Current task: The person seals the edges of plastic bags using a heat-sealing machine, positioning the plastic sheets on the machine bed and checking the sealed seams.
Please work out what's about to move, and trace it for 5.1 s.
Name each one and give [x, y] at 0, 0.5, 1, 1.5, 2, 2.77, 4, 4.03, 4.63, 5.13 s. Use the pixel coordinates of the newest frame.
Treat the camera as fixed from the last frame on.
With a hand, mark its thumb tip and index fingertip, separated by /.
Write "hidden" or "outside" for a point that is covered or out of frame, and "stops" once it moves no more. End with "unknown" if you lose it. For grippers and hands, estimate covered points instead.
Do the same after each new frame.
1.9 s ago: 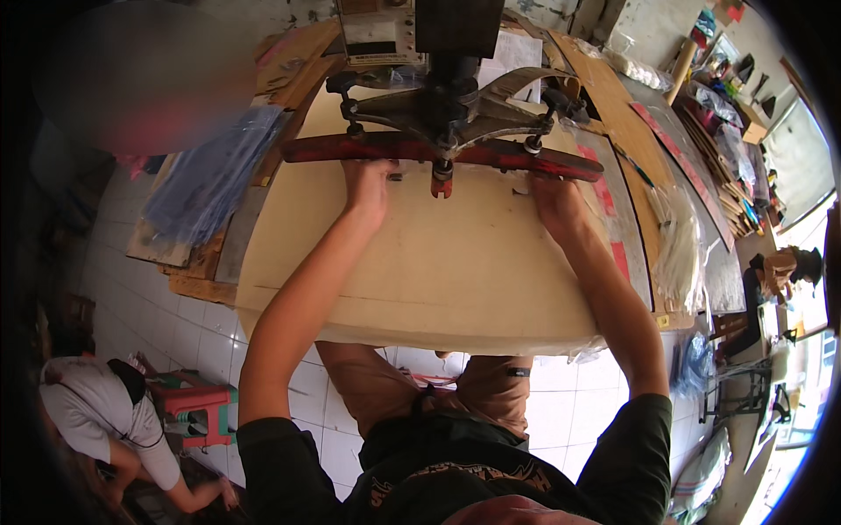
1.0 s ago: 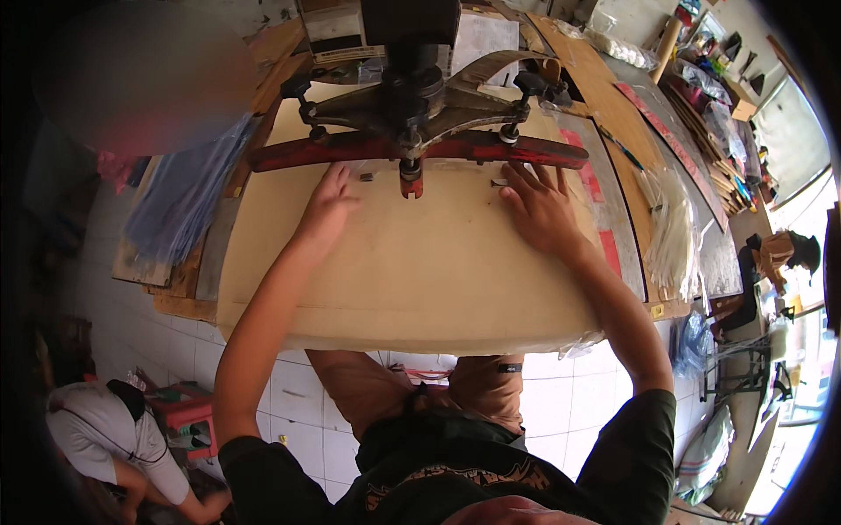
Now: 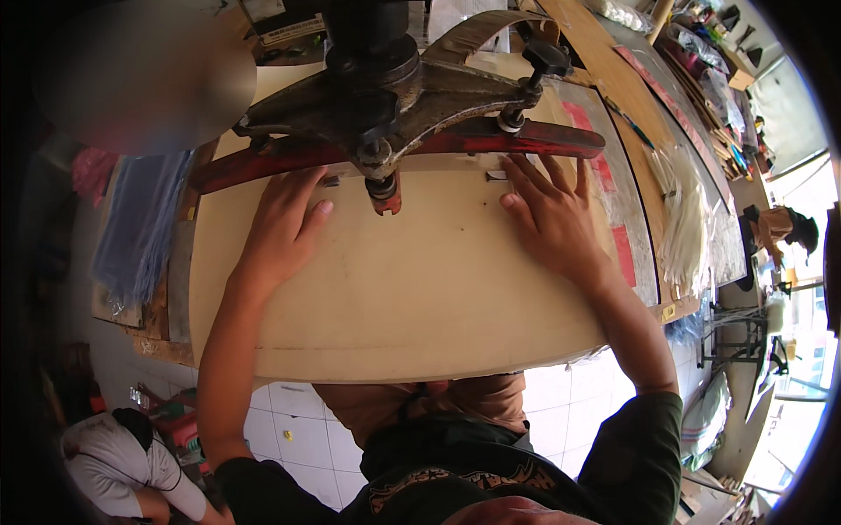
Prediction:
left hand: [323, 204]/[318, 168] [324, 205]/[317, 176] [325, 211]/[319, 176] [328, 216]/[317, 181] [333, 216]/[320, 178] [329, 220]/[317, 184] [376, 261]/[374, 210] [376, 259]/[375, 208] [376, 253]/[378, 207] [370, 250]/[371, 210]
right hand: [505, 197]/[512, 160] [504, 205]/[515, 161] [508, 205]/[516, 161] [508, 204]/[517, 161] [509, 204]/[518, 160] [506, 210]/[517, 161] [509, 210]/[520, 161] [508, 211]/[519, 161] [510, 212]/[521, 164] [503, 217]/[507, 175]

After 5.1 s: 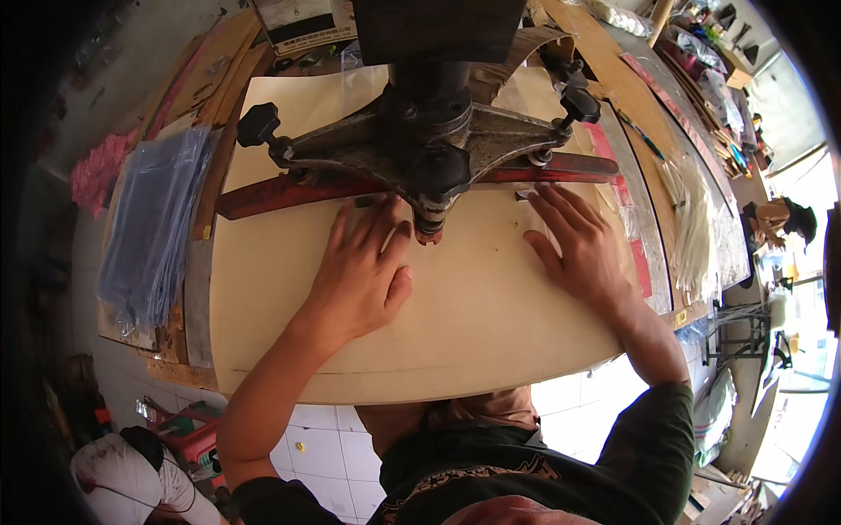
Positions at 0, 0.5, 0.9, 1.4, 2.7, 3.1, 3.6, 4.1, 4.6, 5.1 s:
left hand: [401, 271]/[402, 230] [401, 275]/[401, 231] [387, 264]/[359, 204] [394, 263]/[350, 200] [392, 255]/[351, 193] [391, 320]/[351, 257] [376, 325]/[344, 262] [381, 317]/[351, 263] [375, 315]/[345, 263] [384, 311]/[355, 259]
right hand: [532, 235]/[535, 194] [502, 262]/[504, 204] [533, 233]/[537, 186] [530, 235]/[536, 185] [537, 228]/[538, 188] [681, 168]/[692, 158] [720, 135]/[721, 139] [696, 183]/[700, 184] [701, 176]/[700, 174] [709, 162]/[710, 158]

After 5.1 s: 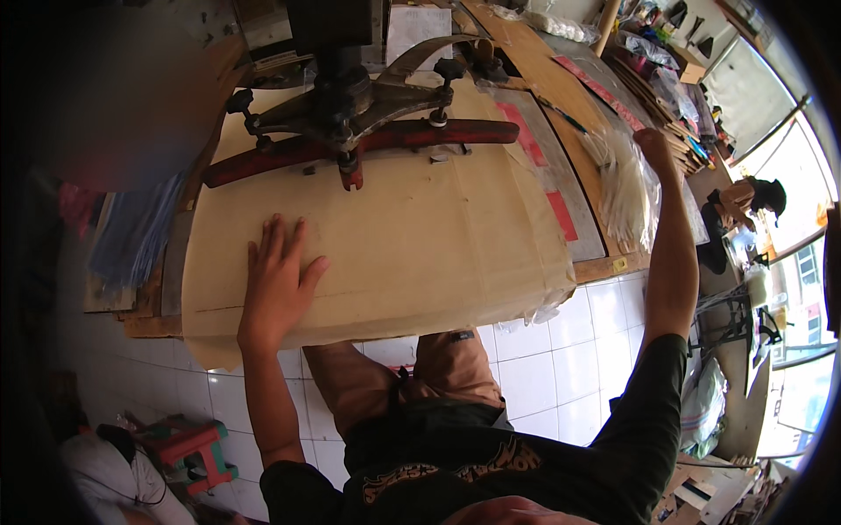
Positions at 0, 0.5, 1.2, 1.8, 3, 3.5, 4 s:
clear plastic handle strip: [637, 164] [457, 214] [357, 233] [377, 250] [374, 220] stops
left hand: [318, 262]/[296, 220] [404, 189]/[407, 157] [249, 206]/[257, 190] [326, 207]/[328, 208] [333, 196]/[330, 194] [341, 212]/[331, 193] [343, 213]/[337, 194]
right hand: [631, 132]/[633, 129] [449, 147]/[439, 153] [476, 223]/[455, 209] [419, 198]/[423, 191] [410, 185]/[412, 177] [398, 198]/[411, 169] [402, 197]/[411, 168]

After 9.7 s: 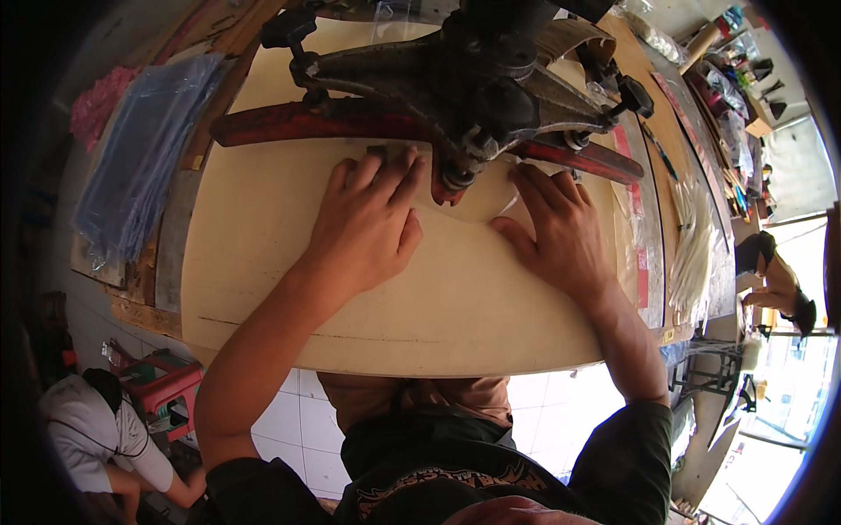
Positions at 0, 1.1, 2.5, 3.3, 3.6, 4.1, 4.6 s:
left hand: [407, 214]/[418, 163] [400, 214]/[413, 172] [398, 217]/[405, 181] [399, 216]/[414, 169] [406, 218]/[416, 175] [415, 220]/[417, 183] [412, 218]/[416, 169]

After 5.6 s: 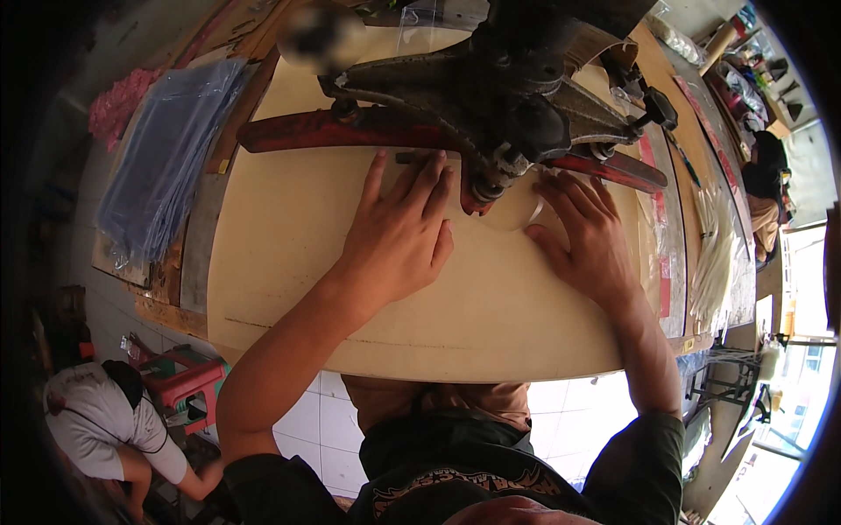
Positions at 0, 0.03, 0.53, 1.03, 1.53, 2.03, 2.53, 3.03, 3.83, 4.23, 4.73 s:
left hand: [441, 222]/[445, 169] [441, 222]/[446, 169] [442, 224]/[447, 171] [441, 223]/[444, 174] [436, 224]/[443, 176] [441, 221]/[443, 179] [441, 221]/[446, 173] [442, 221]/[446, 173] [442, 220]/[447, 172] [438, 225]/[448, 190] [407, 268]/[422, 236]
right hand: [535, 228]/[543, 187] [535, 228]/[543, 187] [535, 229]/[544, 188] [535, 228]/[544, 188] [535, 230]/[541, 192] [535, 229]/[545, 193] [536, 227]/[548, 189] [536, 226]/[548, 187] [537, 226]/[548, 188] [528, 244]/[532, 214] [548, 310]/[584, 319]

